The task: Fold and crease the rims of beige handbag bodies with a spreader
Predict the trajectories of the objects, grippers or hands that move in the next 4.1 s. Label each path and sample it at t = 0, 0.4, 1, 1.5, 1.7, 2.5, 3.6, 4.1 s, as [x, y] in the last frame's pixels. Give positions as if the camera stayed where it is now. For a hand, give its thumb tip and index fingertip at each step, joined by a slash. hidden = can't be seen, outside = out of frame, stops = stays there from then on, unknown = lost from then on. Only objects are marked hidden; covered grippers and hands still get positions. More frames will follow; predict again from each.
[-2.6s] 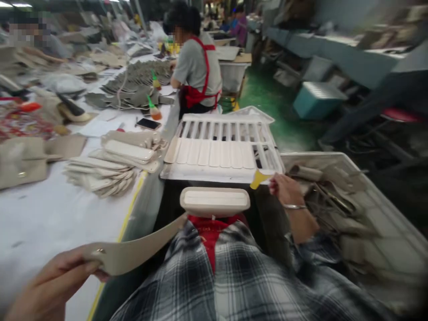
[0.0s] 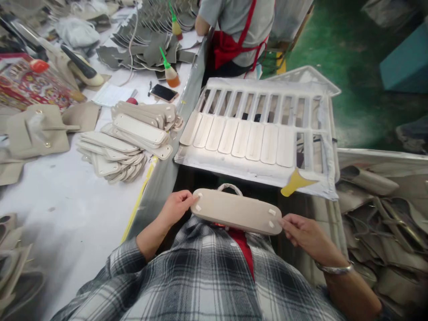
left hand: [199, 196]/[191, 206] [200, 198]/[190, 205] [257, 230]/[263, 202] [270, 236]/[276, 210] [269, 234]/[276, 209] [274, 234]/[276, 210] [250, 213]/[246, 192] [198, 201]/[190, 205]
right hand: [277, 218]/[285, 232] [275, 219]/[284, 230] [279, 222]/[285, 232] [283, 223]/[288, 235] [282, 222]/[288, 234] [284, 223]/[287, 233] [276, 221]/[285, 224] [230, 223]/[235, 195]

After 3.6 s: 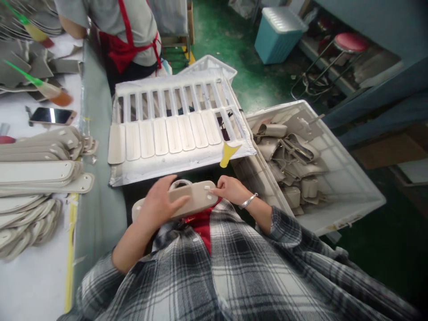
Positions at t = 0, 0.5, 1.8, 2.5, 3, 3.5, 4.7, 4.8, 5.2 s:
beige oblong base panel with studs: [177, 202] [170, 203] [165, 202] [168, 207] [159, 203] [161, 206] [165, 202] stops
beige handbag body with handle: [179, 211] [170, 215] [159, 210] hidden hidden hidden [160, 212] stops
left hand: [184, 196]/[176, 180] [133, 212]/[130, 221] [130, 214]/[125, 220] [133, 220]/[128, 212] [134, 217]/[137, 204] [132, 220]/[134, 206] [129, 214]/[126, 219] [130, 214]/[125, 219] [132, 216]/[127, 217]
right hand: [211, 191]/[219, 190] [172, 215]/[166, 188] [138, 225]/[137, 208] [149, 228]/[141, 201] unknown

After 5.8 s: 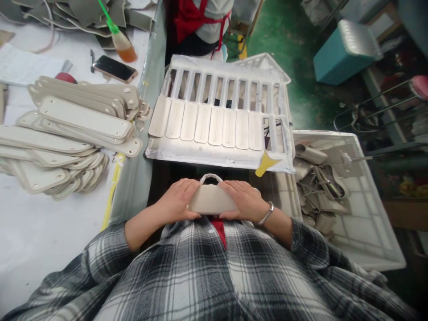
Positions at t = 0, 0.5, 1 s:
beige oblong base panel with studs: [211, 199] [213, 200] [222, 198]
left hand: [198, 215]/[204, 187] [197, 213]/[202, 187] [223, 212]/[222, 184]
right hand: [221, 217]/[217, 186] [221, 217]/[218, 188] [228, 216]/[227, 185]

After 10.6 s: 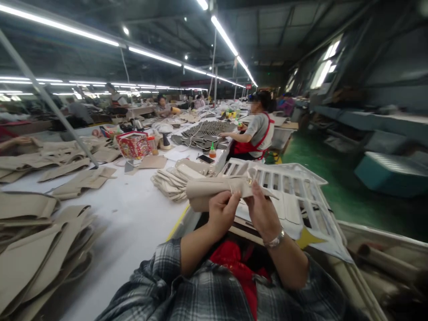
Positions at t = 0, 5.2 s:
beige handbag body with gold clasp: [221, 191] [252, 249]
left hand: [238, 192]/[231, 208] [248, 214]/[255, 214]

